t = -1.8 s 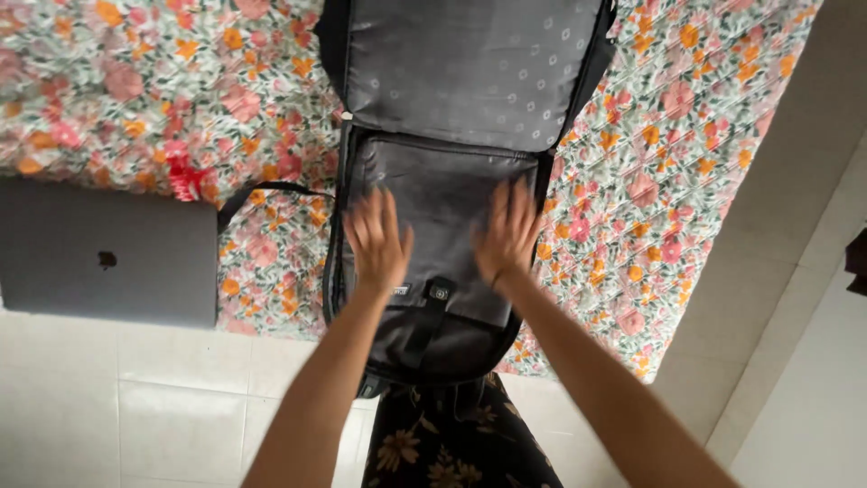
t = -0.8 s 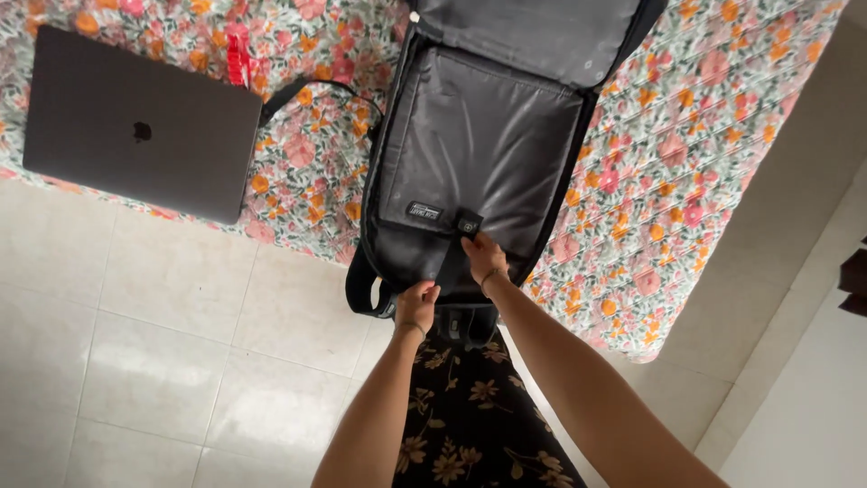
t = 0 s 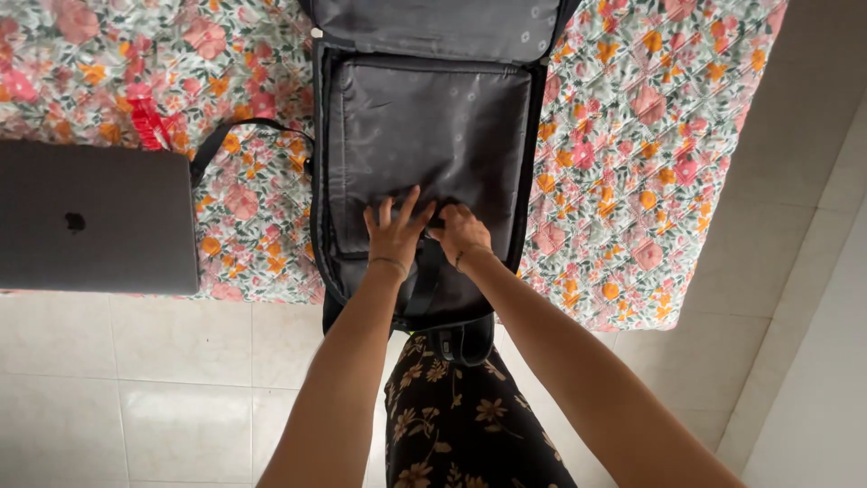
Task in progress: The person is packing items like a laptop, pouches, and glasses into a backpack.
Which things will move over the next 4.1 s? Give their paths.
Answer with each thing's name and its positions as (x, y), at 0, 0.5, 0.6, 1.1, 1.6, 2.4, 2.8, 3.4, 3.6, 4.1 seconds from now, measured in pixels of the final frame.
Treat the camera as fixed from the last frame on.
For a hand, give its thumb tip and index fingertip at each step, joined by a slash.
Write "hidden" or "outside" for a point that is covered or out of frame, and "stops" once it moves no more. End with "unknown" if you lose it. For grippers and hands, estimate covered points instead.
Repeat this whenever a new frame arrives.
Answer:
black backpack: (431, 129) (434, 132) (440, 131) (435, 139) (430, 159) (414, 95) (414, 95) (414, 95) (414, 95) hidden
left hand: (402, 242)/(432, 205) (415, 238)/(430, 204) (406, 239)/(431, 206) (397, 330)/(378, 319) (408, 360)/(393, 351) (408, 402)/(404, 389) outside outside outside outside
right hand: (431, 230)/(445, 214) (433, 248)/(441, 249) (437, 272)/(436, 275) (406, 415)/(415, 414) (434, 389)/(432, 379) (465, 397)/(463, 388) outside outside outside outside

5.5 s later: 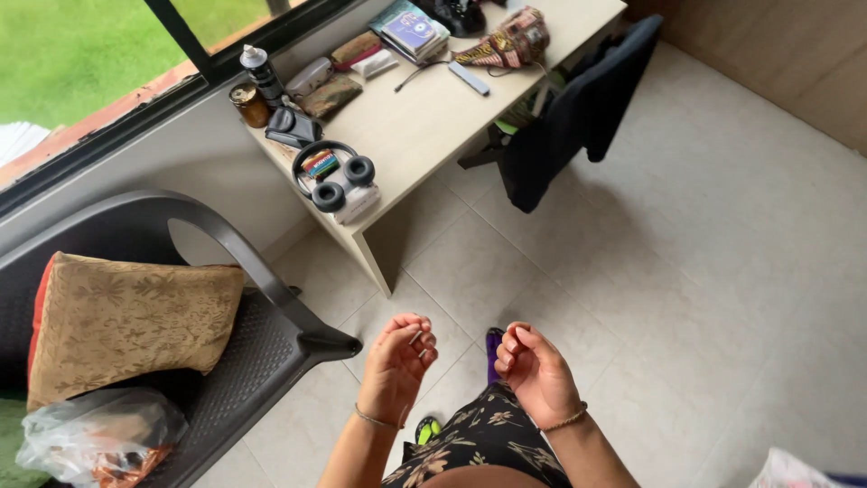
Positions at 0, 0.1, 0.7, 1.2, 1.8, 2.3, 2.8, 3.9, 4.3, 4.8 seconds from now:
green paisley pouch: (329, 98) (329, 98) (329, 98) (329, 98) (329, 98) (340, 99) (366, 70) (384, 32) (386, 28) (413, 52)
translucent glasses case: (309, 76) (309, 76) (309, 76) (309, 76) (309, 76) (309, 76) (309, 76) (318, 75) (338, 77) (386, 52)
left hand: (414, 327)/(415, 324) (425, 297)/(428, 293) (410, 172)/(410, 171) (345, 82)/(346, 81) (340, 83)/(329, 67) (350, 92)/(343, 84) (366, 52)/(349, 64) (315, 82)/(306, 70) (351, 83)/(327, 84) (399, 40)/(371, 63)
right hand: (523, 330)/(513, 332) (524, 290)/(517, 293) (506, 112)/(502, 116) (454, 37)/(450, 41) (393, 10)/(391, 15) (390, 17)/(390, 22) (386, 28)/(382, 38) (378, 16)/(368, 33) (381, 11)/(370, 26) (404, 44)/(398, 54)

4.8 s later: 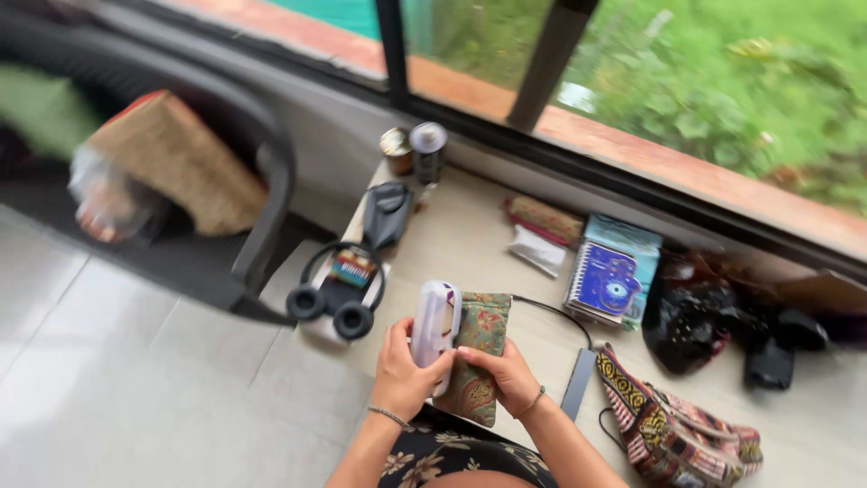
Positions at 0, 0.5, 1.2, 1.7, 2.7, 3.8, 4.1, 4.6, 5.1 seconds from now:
green paisley pouch: (478, 355) (408, 460) outside outside outside outside outside outside outside
translucent glasses case: (435, 335) outside outside outside outside outside outside outside outside
left hand: (450, 351)/(411, 320) outside outside outside outside outside outside outside outside
right hand: (466, 351)/(462, 338) (384, 478)/(373, 466) outside outside outside outside outside outside outside

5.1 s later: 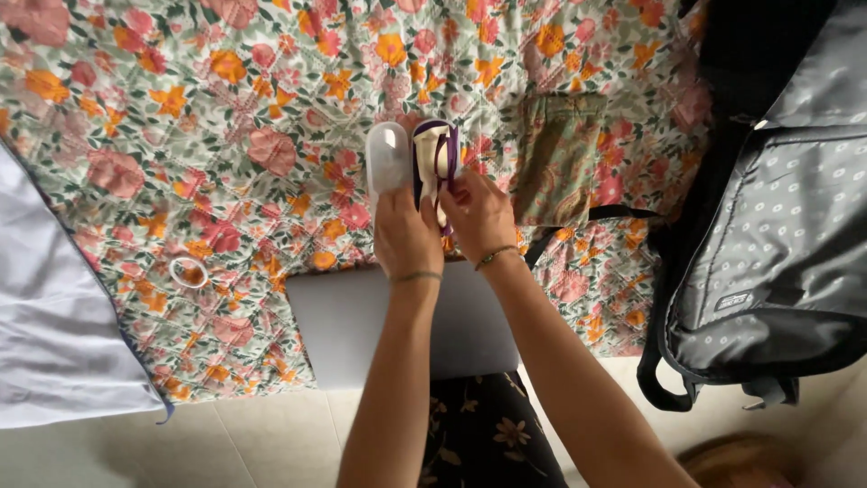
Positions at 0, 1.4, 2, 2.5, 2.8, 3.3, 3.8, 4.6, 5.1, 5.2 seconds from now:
translucent glasses case: (412, 171) (418, 165) (410, 166) (410, 166) (410, 166) (411, 164) (421, 158) (416, 161) (398, 159) (399, 157)
purple eyeglasses: (451, 176) (497, 190) (512, 203) (490, 210) (478, 190) (464, 157) (472, 154) (472, 146) (440, 157) (432, 160)
cream cloth with black cord: (428, 157) (445, 165) (424, 189) (436, 176) (433, 168) (429, 152) (444, 138) (432, 159) (415, 157) (414, 156)
left hand: (426, 198)/(410, 183) (441, 184)/(421, 175) (417, 186)/(430, 187) (422, 166)/(426, 166) (436, 220)/(424, 192) (450, 188)/(422, 173) (449, 154)/(421, 128) (404, 245)/(384, 228) (396, 215)/(359, 192) (396, 209)/(355, 184)
right hand: (442, 192)/(454, 190) (495, 205)/(494, 196) (521, 207)/(508, 203) (505, 215)/(492, 214) (487, 197)/(479, 193) (477, 162)/(469, 164) (476, 165)/(472, 168) (501, 148)/(495, 150) (461, 163)/(454, 159) (452, 164)/(444, 160)

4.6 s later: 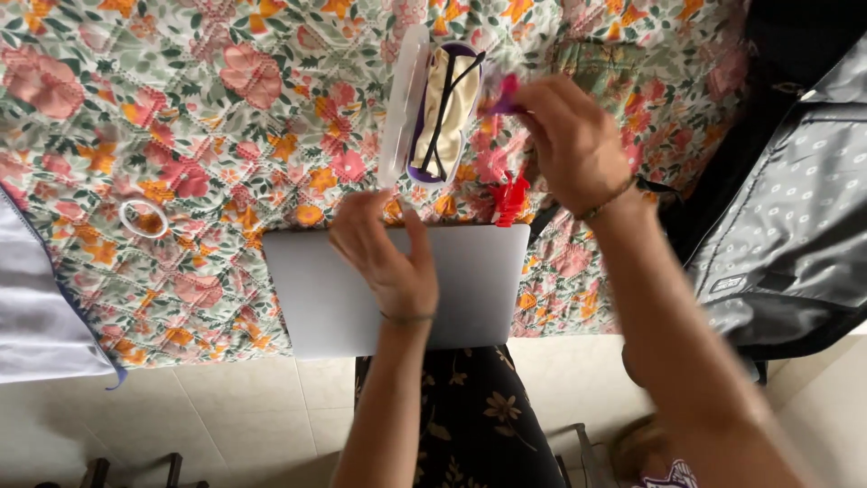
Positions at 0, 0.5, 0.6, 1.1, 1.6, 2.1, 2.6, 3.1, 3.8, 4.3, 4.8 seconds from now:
translucent glasses case: (431, 111) (409, 106) (409, 105) (416, 99) (423, 102) (422, 101) (420, 97) (418, 99) (424, 94) (436, 97) (442, 93)
purple eyeglasses: (507, 95) (469, 108) (458, 110) (436, 105) (446, 111) (452, 103) (443, 95) (430, 106) (442, 105) hidden hidden
cream cloth with black cord: (447, 111) (427, 106) (425, 105) (427, 99) (434, 99) (434, 96) (432, 86) (427, 92) (430, 93) hidden hidden
left hand: (408, 211)/(387, 190) (401, 175)/(361, 143) (400, 169)/(354, 132) (409, 141)/(371, 100) (409, 138)/(377, 98) (406, 137)/(379, 96) (402, 134)/(378, 92) (397, 135)/(381, 91) (402, 133)/(384, 87) (452, 145)/(423, 93) (463, 144)/(442, 81)
right hand: (531, 104)/(523, 106) (479, 120)/(471, 114) (467, 120)/(459, 114) (455, 111)/(449, 78) (454, 131)/(460, 120) (441, 125)/(452, 135) (419, 122)/(432, 121) (438, 118)/(436, 124) (445, 112)/(450, 112) (459, 110)/(465, 112) (465, 113)/(468, 106)

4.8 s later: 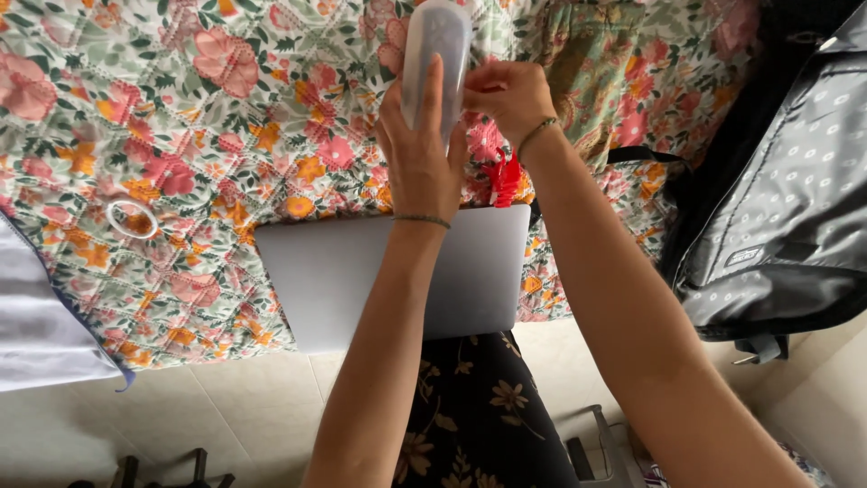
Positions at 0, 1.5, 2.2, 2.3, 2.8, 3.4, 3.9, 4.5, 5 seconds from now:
gray Apple laptop: (400, 281) (400, 281) (400, 281) (400, 281) (400, 281) (388, 282) (508, 405) (717, 444) (695, 418)
translucent glasses case: (436, 75) (428, 76) (413, 104) stops
left hand: (460, 127)/(433, 59) (454, 124)/(448, 65) (441, 174)/(377, 125) (447, 165)/(371, 124) (380, 214)/(320, 201) (297, 290)/(269, 292) (424, 371)/(393, 348) (771, 350)/(749, 324) (761, 296)/(805, 282)
right hand: (461, 94)/(464, 88) (449, 91)/(451, 81) (539, 154)/(535, 140) (540, 189)/(538, 176) (520, 262)/(523, 248) (481, 294)/(494, 279) (595, 466)/(567, 429) outside outside

